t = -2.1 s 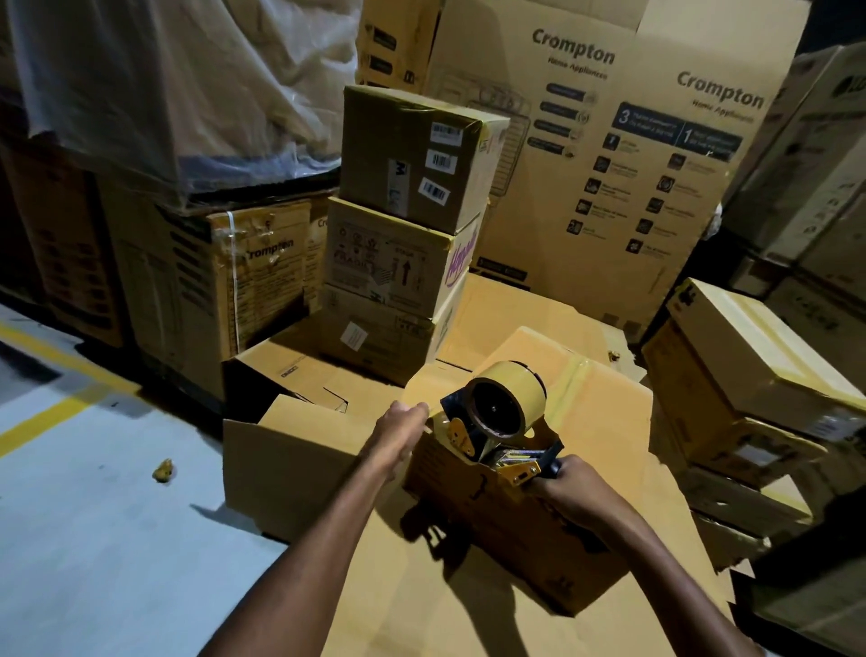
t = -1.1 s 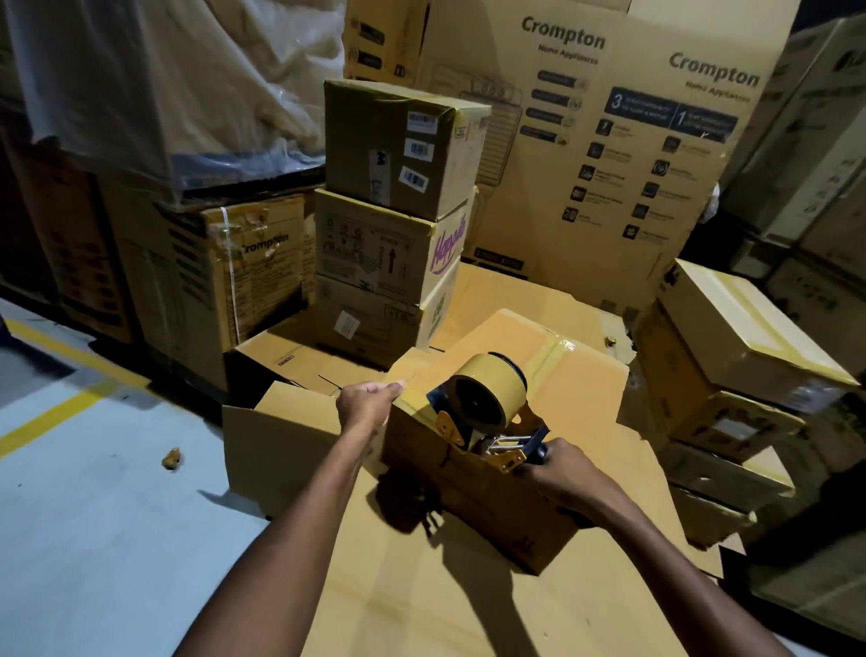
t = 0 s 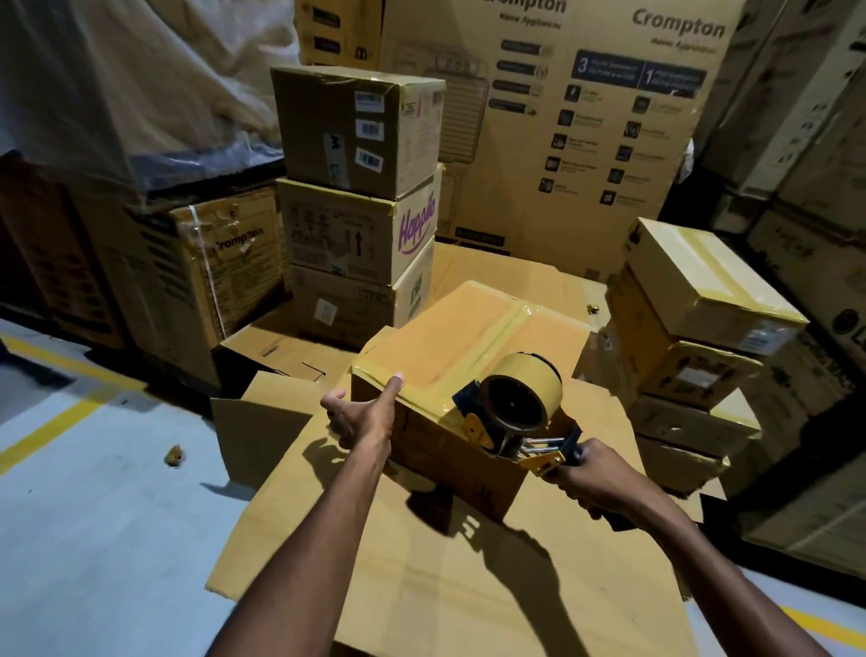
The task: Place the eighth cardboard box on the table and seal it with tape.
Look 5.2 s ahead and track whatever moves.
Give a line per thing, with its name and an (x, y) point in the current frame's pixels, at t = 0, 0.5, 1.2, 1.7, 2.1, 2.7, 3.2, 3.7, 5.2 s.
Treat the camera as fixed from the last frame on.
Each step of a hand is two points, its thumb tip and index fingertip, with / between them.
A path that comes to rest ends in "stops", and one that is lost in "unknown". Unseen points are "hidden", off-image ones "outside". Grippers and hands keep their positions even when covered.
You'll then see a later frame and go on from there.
brown cardboard box with yellow tape: (471, 382) (478, 382) (496, 384) (501, 385) (492, 383) (481, 386) (481, 384) (487, 380) (486, 376)
yellow and black tape dispenser: (522, 424) (512, 426) (558, 470) (564, 496) (569, 506) (618, 533) (598, 524) stops
left hand: (401, 373)/(346, 392) (446, 419)/(444, 404) (491, 433)/(476, 422) (485, 447)/(476, 433) (490, 447)/(479, 437) (512, 440)/(489, 433) (506, 451)/(487, 436) (512, 450)/(501, 420) (541, 443)/(492, 432)
right hand: (540, 470)/(556, 485) (548, 474)/(554, 482) (616, 532)/(607, 521) (632, 575)/(631, 582) (585, 568)/(590, 582) (604, 583)/(627, 591) (584, 527)/(561, 597) (578, 446)/(545, 466) (562, 450)/(543, 463)

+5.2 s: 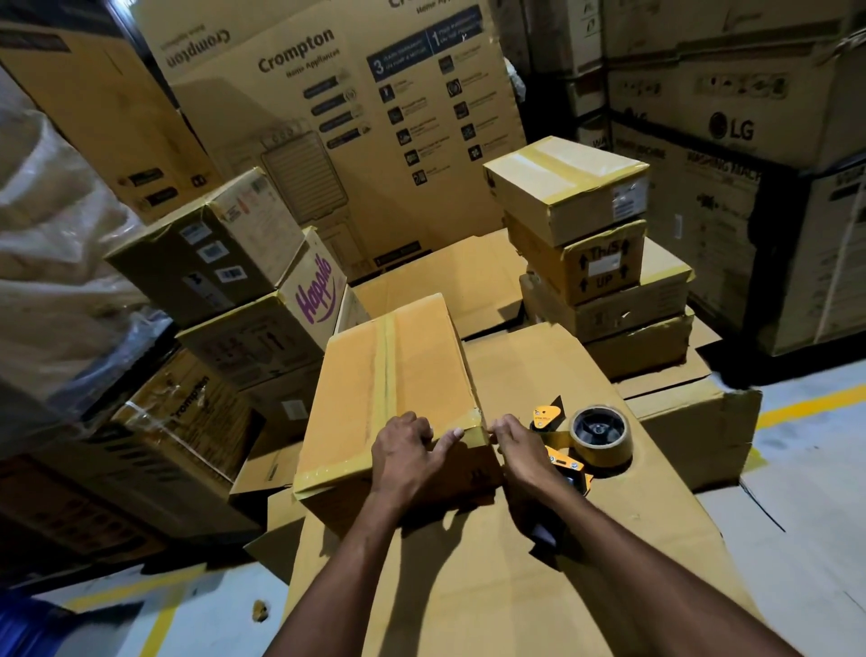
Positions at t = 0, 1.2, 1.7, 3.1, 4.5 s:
brown cardboard box with yellow tape: (392, 401) (383, 407) (375, 413) (362, 417) (367, 413)
left hand: (459, 430)/(428, 443) (427, 462)/(428, 435) (388, 456)/(371, 465) (309, 495)/(292, 483) (301, 498)/(301, 480)
right hand: (495, 417)/(490, 437) (503, 416)/(479, 396) (420, 443)/(422, 427) (330, 480)/(341, 455) (320, 488)/(315, 474)

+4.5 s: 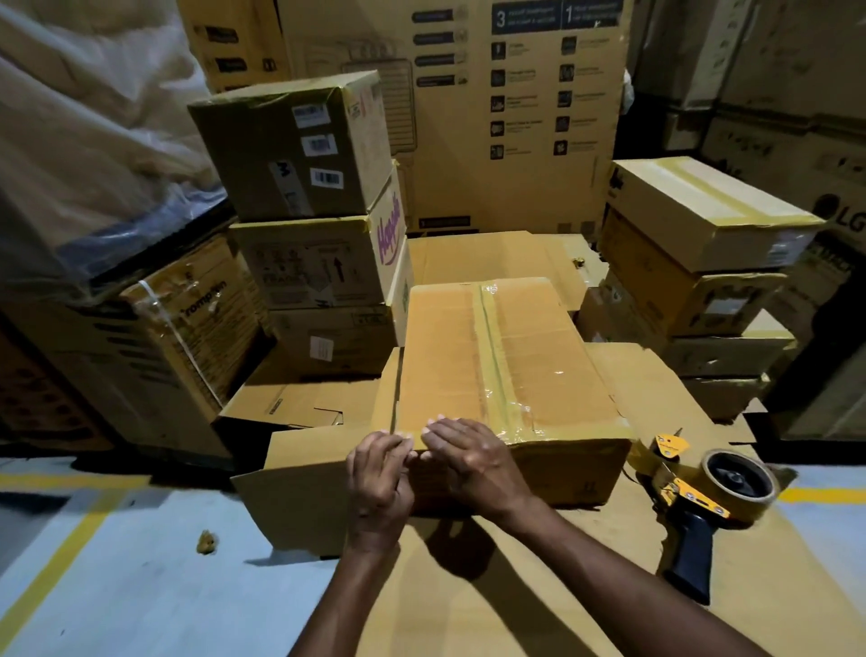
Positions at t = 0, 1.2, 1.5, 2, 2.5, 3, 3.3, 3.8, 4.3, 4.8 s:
brown cardboard box with yellow tape: (505, 386) (497, 383) (479, 376) (439, 371) (437, 369) (457, 369) (461, 370) (461, 377) (476, 370) (505, 387)
left hand: (397, 458)/(404, 438) (389, 436)/(394, 427) (368, 435)/(376, 412) (475, 459)/(470, 428) (485, 460)/(472, 446) (368, 443)/(367, 416) (357, 446)/(357, 420) (407, 383)/(383, 366) (542, 456)/(498, 409) (469, 465)/(458, 422)
right hand: (437, 455)/(426, 436) (614, 416)/(611, 420) (588, 421)/(581, 412) (491, 445)/(486, 436) (493, 413)/(480, 407) (544, 358)/(565, 347) (578, 349)/(597, 355) (554, 420)/(569, 434) (529, 414)/(565, 435) (582, 362)/(613, 373)

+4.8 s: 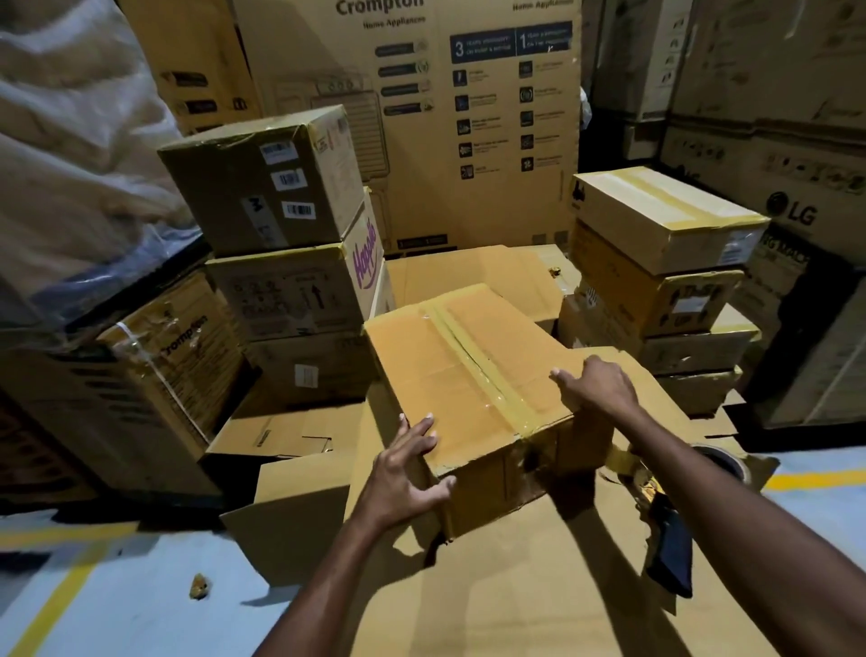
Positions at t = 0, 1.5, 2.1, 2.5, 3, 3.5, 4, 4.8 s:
yellow and black tape dispenser: (663, 497) (805, 504) outside (693, 368) (464, 380) (422, 405) (433, 419) (423, 429)
left hand: (452, 480)/(439, 438) (693, 562)/(693, 570) (651, 508)/(655, 539) (572, 424)/(551, 382) (414, 398)/(464, 420) (388, 436)/(395, 430) (371, 436)/(367, 445) (376, 464)/(372, 465)
right hand: (556, 370)/(587, 378) (671, 526)/(665, 547) (697, 465)/(727, 480) (617, 415)/(604, 418) (491, 412)/(506, 416) (473, 434)/(482, 437) (488, 444)/(497, 448) (482, 448)/(496, 454)

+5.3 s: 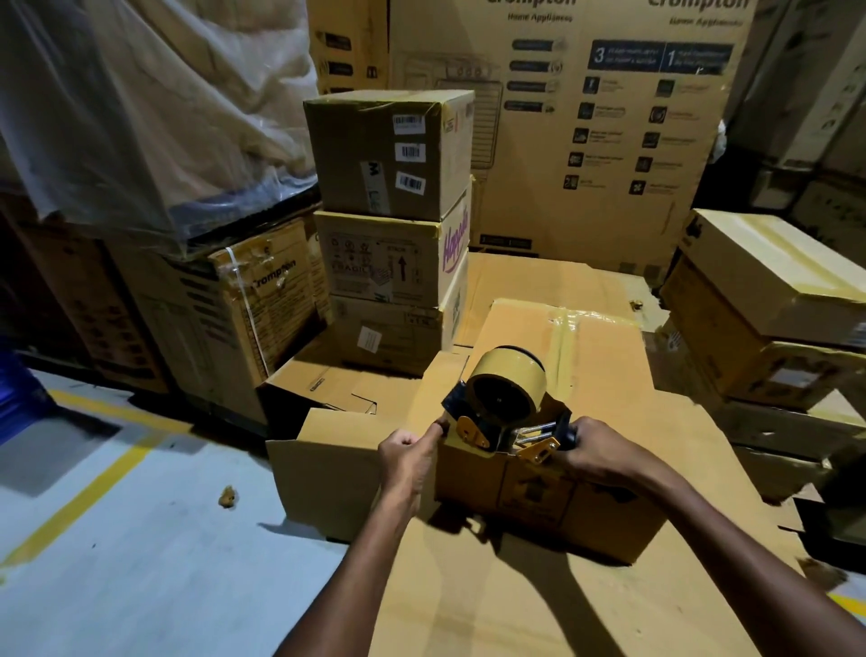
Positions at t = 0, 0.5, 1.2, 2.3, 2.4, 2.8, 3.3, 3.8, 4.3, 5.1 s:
brown cardboard box with yellow tape: (555, 425) (554, 421) (559, 419) (584, 415) (585, 412) (600, 413) (599, 416) (598, 419) (594, 417) (587, 414)
yellow and black tape dispenser: (509, 413) (551, 419) (593, 437) (694, 479) (715, 492) (704, 528) (725, 570) (747, 566) stops
left hand: (439, 424)/(422, 447) (443, 422)/(418, 448) (487, 431)/(427, 441) (615, 466)/(594, 471) (616, 468)/(594, 471) (624, 484)/(589, 469) (619, 480)/(588, 471) (621, 483)/(589, 474) (619, 486)/(608, 477) (633, 483)/(610, 492)
right hand: (540, 455)/(547, 458) (601, 465)/(613, 468) (659, 486)/(657, 492) (771, 538)/(786, 547) (797, 558)/(812, 566) (784, 615)/(795, 619) outside (719, 580)/(711, 600) (744, 525)/(726, 568) (671, 511)/(687, 536)

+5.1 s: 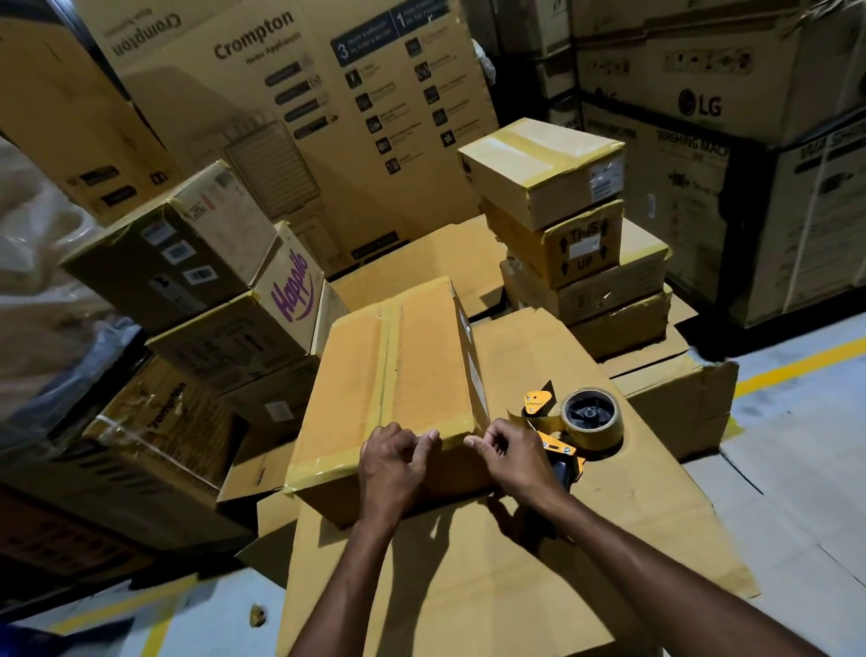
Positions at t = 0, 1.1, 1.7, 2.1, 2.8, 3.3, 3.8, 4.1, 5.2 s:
brown cardboard box with yellow tape: (392, 396) (373, 404) (370, 408) (360, 412) (361, 409) (363, 412) (361, 414) (361, 414) (368, 410)
left hand: (430, 435)/(417, 454) (383, 470)/(386, 440) (386, 461)/(375, 458) (337, 473)/(329, 459) (320, 483)/(309, 465) (314, 480)/(287, 471) (289, 491)/(282, 488) (294, 498)/(290, 490) (286, 472)/(289, 482)
right hand: (468, 439)/(488, 450) (466, 434)/(476, 398) (435, 450)/(423, 418) (375, 461)/(385, 425) (331, 472)/(349, 434) (329, 478)/(350, 442) (335, 480)/(348, 444) (335, 480)/(349, 444) (396, 467)/(365, 439)

